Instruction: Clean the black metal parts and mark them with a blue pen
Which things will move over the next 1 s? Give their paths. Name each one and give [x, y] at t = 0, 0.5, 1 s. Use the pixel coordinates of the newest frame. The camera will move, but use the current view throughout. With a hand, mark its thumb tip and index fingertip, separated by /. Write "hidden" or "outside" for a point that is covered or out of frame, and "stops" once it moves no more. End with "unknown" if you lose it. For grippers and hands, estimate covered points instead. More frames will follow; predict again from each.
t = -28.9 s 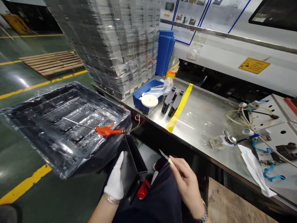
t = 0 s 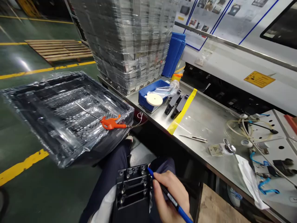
blue marker pen: [170, 197] [164, 196] [163, 197]
right hand: [157, 182]/[153, 177] [151, 182]/[146, 179] [150, 184]/[146, 181]

